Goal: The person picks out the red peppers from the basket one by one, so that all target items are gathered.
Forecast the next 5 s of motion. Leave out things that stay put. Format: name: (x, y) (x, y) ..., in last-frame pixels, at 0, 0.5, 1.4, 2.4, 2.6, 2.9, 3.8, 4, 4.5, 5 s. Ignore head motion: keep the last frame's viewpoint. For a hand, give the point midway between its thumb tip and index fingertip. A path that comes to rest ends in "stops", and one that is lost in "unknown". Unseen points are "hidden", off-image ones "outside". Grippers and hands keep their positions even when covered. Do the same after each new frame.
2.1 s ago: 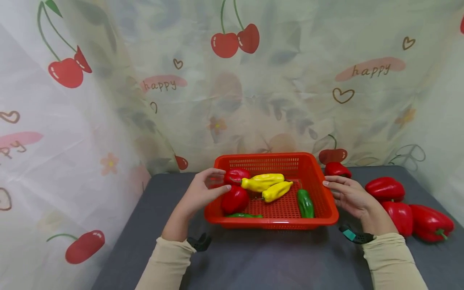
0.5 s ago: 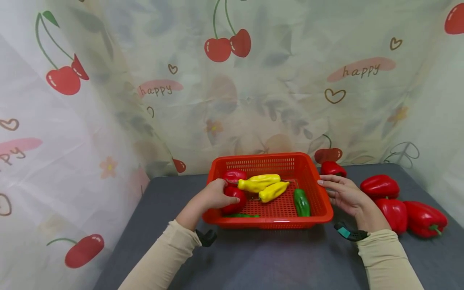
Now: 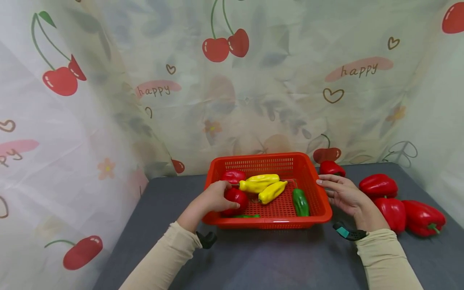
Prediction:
red bell pepper: (236, 201) (238, 202) (240, 202) (236, 187) (225, 182) (210, 180) (181, 185) (177, 185) (170, 187) (166, 192)
left hand: (235, 197) (239, 197) (240, 196) (232, 183) (220, 177) (205, 175) (175, 181) (172, 181) (163, 182) (162, 188)

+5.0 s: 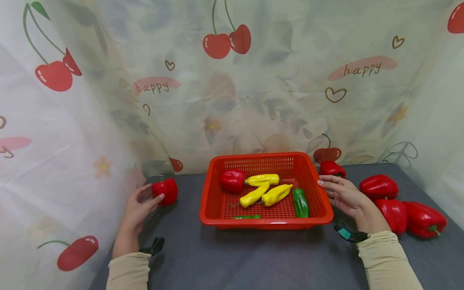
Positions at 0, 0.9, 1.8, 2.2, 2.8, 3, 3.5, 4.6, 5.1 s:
red bell pepper: (165, 192) (161, 195) (159, 197) (159, 199) stops
left hand: (160, 187) (158, 191) (156, 194) (155, 193) (156, 188) (156, 182) (191, 169) (234, 162) (239, 167)

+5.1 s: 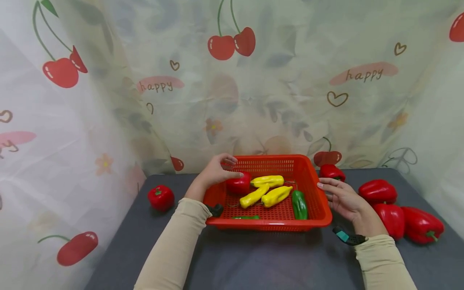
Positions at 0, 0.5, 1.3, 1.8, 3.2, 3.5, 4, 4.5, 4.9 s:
red bell pepper: (238, 183) (237, 183) (240, 184) (240, 186) (235, 167) (224, 160) (198, 161) (164, 164) (145, 172)
left hand: (239, 167) (242, 173) (243, 178) (243, 181) (233, 160) (221, 154) (194, 156) (160, 160) (140, 168)

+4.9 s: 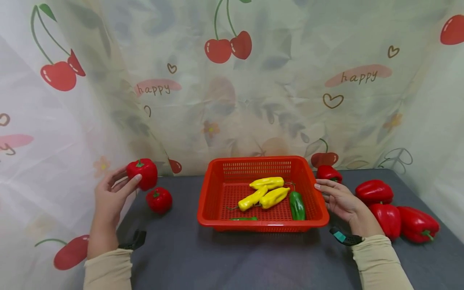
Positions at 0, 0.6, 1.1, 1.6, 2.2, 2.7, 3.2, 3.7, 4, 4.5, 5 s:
red bell pepper: (143, 174) (129, 187) (130, 189) (131, 191) (131, 198) (134, 202) stops
left hand: (138, 170) (123, 182) (125, 186) (126, 187) (127, 195) (131, 198) (131, 199) (131, 199) (131, 197) (129, 194) (131, 189)

